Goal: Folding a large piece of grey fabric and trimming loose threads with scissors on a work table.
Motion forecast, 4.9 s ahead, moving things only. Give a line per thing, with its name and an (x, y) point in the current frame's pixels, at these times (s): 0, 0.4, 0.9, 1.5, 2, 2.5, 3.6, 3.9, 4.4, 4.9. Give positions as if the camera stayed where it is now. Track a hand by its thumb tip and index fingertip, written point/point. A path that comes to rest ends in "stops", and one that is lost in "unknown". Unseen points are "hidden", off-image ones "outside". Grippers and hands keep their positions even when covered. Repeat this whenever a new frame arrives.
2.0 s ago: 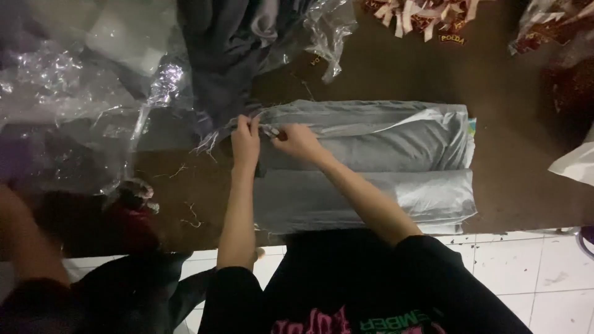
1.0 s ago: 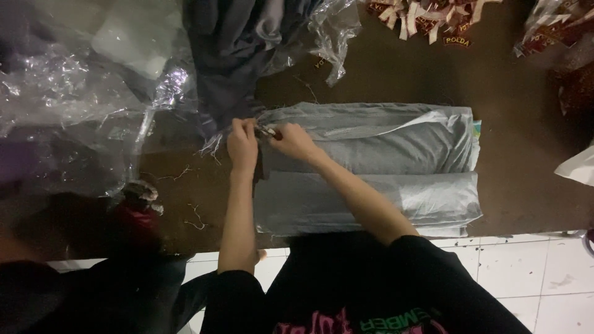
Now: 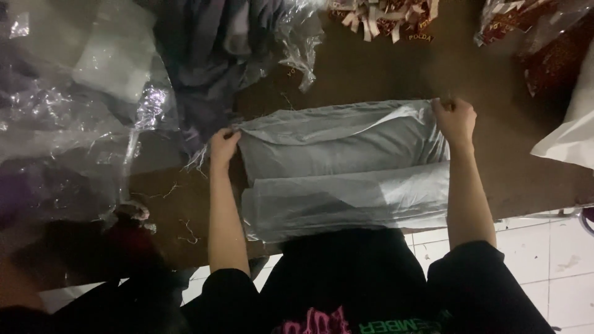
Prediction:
grey fabric: (347, 169) (346, 181) (344, 184) (344, 189) (341, 190) (337, 191) (340, 184) (342, 187) (352, 179) (354, 193)
small thread scissors: (452, 105) (493, 108) (482, 188) (276, 184) (279, 212) (269, 217) (378, 187) (488, 195) (485, 180) (539, 229)
left hand: (239, 131)/(230, 129) (229, 151)/(233, 151) (249, 220)/(252, 211) (254, 204)/(254, 202) (246, 214)/(253, 213) (251, 222)/(255, 223) (201, 239)/(186, 235) (259, 226)/(253, 214) (267, 222)/(260, 219) (238, 253)/(236, 240)
right hand: (436, 102)/(443, 107) (475, 117)/(460, 117) (477, 187)/(482, 182) (267, 192)/(270, 190) (281, 228)/(288, 216) (265, 228)/(276, 225) (366, 187)/(370, 177) (477, 195)/(474, 197) (474, 186)/(471, 189) (507, 219)/(498, 217)

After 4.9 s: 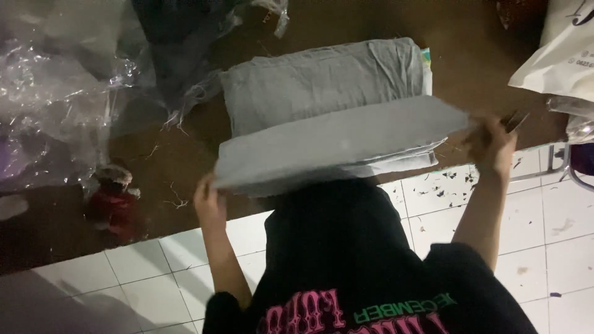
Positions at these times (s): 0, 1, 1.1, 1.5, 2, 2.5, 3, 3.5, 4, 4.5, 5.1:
grey fabric: (332, 119) (329, 113) (329, 114) (331, 111) (330, 100) (334, 102) (331, 112) (340, 113) stops
small thread scissors: (513, 122) (418, 42) (410, 37) (437, 24) (439, 11) (458, 76) (444, 91) (440, 128) (443, 123) (424, 138) (417, 135)
left hand: (219, 188)/(216, 175) (234, 79)/(228, 84) (236, 71)/(228, 78) (220, 67)/(219, 72) (214, 59)/(211, 61) (238, 141)/(231, 131) (214, 138)/(212, 135) (328, 117)/(330, 114) (410, 125)/(406, 125) (405, 122)/(403, 122) (403, 122)/(400, 123)
right hand: (482, 119)/(474, 120) (409, 38)/(417, 38) (399, 38)/(410, 41) (429, 23)/(435, 25) (427, 14)/(431, 15) (440, 81)/(440, 84) (427, 92)/(433, 89) (425, 127)/(425, 131) (425, 126)/(425, 133) (419, 146)/(429, 143) (417, 142)/(421, 139)

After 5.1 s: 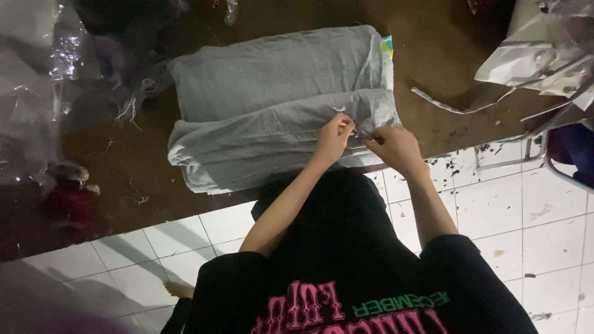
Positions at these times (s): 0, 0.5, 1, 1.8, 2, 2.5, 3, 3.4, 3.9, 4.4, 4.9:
grey fabric: (284, 111) (285, 111) (287, 108) (289, 110) (289, 109) (292, 104) (293, 104) (291, 105) (292, 103) (294, 100) (283, 109)
small thread scissors: (368, 136) (382, 127) (367, 130) (379, 114) (380, 115) (363, 134) (360, 131) (434, 121) (385, 120) (392, 117) (395, 122)
left hand: (353, 123)/(353, 123) (355, 130)/(354, 125) (346, 132)/(346, 132) (362, 124)/(356, 119) (355, 121)/(352, 120) (350, 116)/(348, 117) (350, 116)/(348, 117) (401, 163)/(402, 158) (360, 130)/(361, 121) (347, 129)/(347, 127) (232, 150)/(231, 146)
right hand: (367, 144)/(373, 141) (365, 131)/(373, 139) (359, 139)/(370, 123) (364, 110)/(368, 118) (366, 111)/(370, 115) (354, 146)/(368, 143) (352, 140)/(365, 138) (420, 119)/(430, 111) (368, 122)/(369, 124) (379, 119)/(378, 125) (379, 126)/(380, 126)

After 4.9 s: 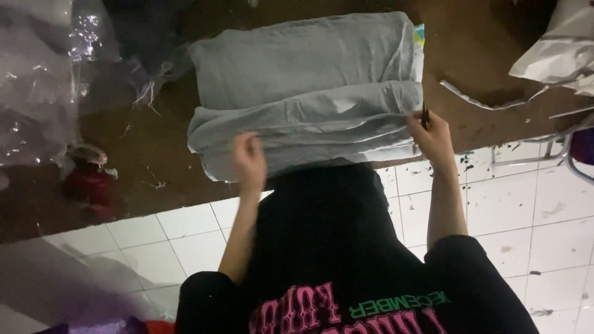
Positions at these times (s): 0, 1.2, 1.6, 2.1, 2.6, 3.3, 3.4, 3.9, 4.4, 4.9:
small thread scissors: (425, 117) (394, 126) (403, 128) (401, 125) (446, 104) (450, 115) (427, 109) (423, 33) (424, 17) (400, 27)
left hand: (255, 140)/(255, 135) (382, 116)/(384, 117) (384, 123)/(386, 120) (259, 117)/(257, 109) (170, 140)/(177, 141) (203, 155)/(178, 140) (218, 137)/(198, 118) (201, 70)/(194, 72) (185, 35)/(184, 33) (215, 42)/(205, 42)
right hand: (408, 121)/(409, 121) (391, 139)/(405, 139) (393, 134)/(397, 132) (393, 129)/(402, 118) (438, 104)/(432, 90) (444, 115)/(450, 102) (414, 104)/(425, 87) (414, 36)/(422, 34) (414, 15)/(421, 15) (394, 25)/(405, 20)

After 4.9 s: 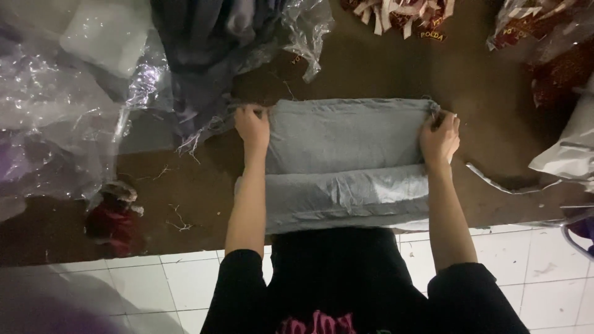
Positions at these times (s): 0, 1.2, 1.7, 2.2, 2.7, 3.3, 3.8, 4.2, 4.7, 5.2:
small thread scissors: (436, 121) (264, 113) (281, 109) (272, 113) (266, 109) (279, 117) (262, 123) (254, 118) (283, 114) (292, 151)
left hand: (264, 110)/(254, 108) (246, 106)/(246, 105) (260, 104)/(251, 103) (251, 103)/(253, 103) (246, 96)/(249, 96) (253, 117)/(255, 113) (237, 110)/(239, 109) (233, 109)/(234, 106) (245, 114)/(246, 109) (251, 152)/(249, 148)
right hand: (431, 118)/(442, 116) (263, 122)/(271, 120) (278, 118)/(283, 117) (272, 121)/(278, 115) (267, 116)/(271, 112) (277, 123)/(278, 110) (259, 130)/(270, 130) (253, 125)/(261, 122) (283, 118)/(284, 107) (294, 156)/(294, 150)

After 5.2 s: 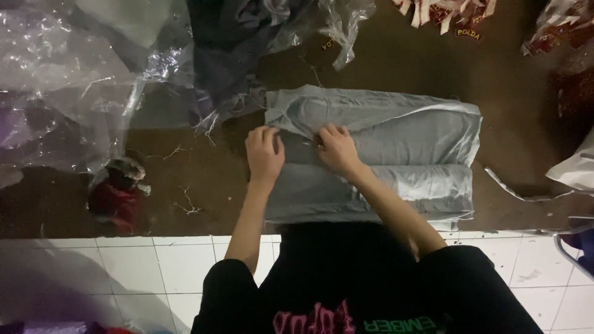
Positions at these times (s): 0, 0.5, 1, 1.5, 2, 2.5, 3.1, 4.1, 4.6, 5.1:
grey fabric: (369, 158) (369, 160) (367, 159) (367, 159) (367, 159) (369, 160) (368, 160) (374, 163) (374, 165) (392, 188)
small thread scissors: (318, 140) (316, 139) (322, 141) (289, 140) (287, 138) (306, 128) (314, 132) (502, 125) (508, 104) (564, 163)
left hand: (277, 138)/(276, 133) (300, 128)/(284, 128) (282, 133)/(281, 135) (278, 134)/(277, 134) (272, 135)/(274, 134) (275, 114)/(271, 110) (184, 105)/(188, 107) (271, 112)/(268, 105) (270, 111)/(264, 105) (257, 169)/(259, 168)
right hand: (319, 146)/(320, 139) (320, 148)/(321, 140) (317, 143)/(322, 133) (293, 148)/(302, 146) (292, 146)/(301, 146) (304, 138)/(307, 134) (306, 138)/(309, 134) (495, 124)/(493, 123) (489, 115)/(490, 114) (531, 170)/(534, 164)

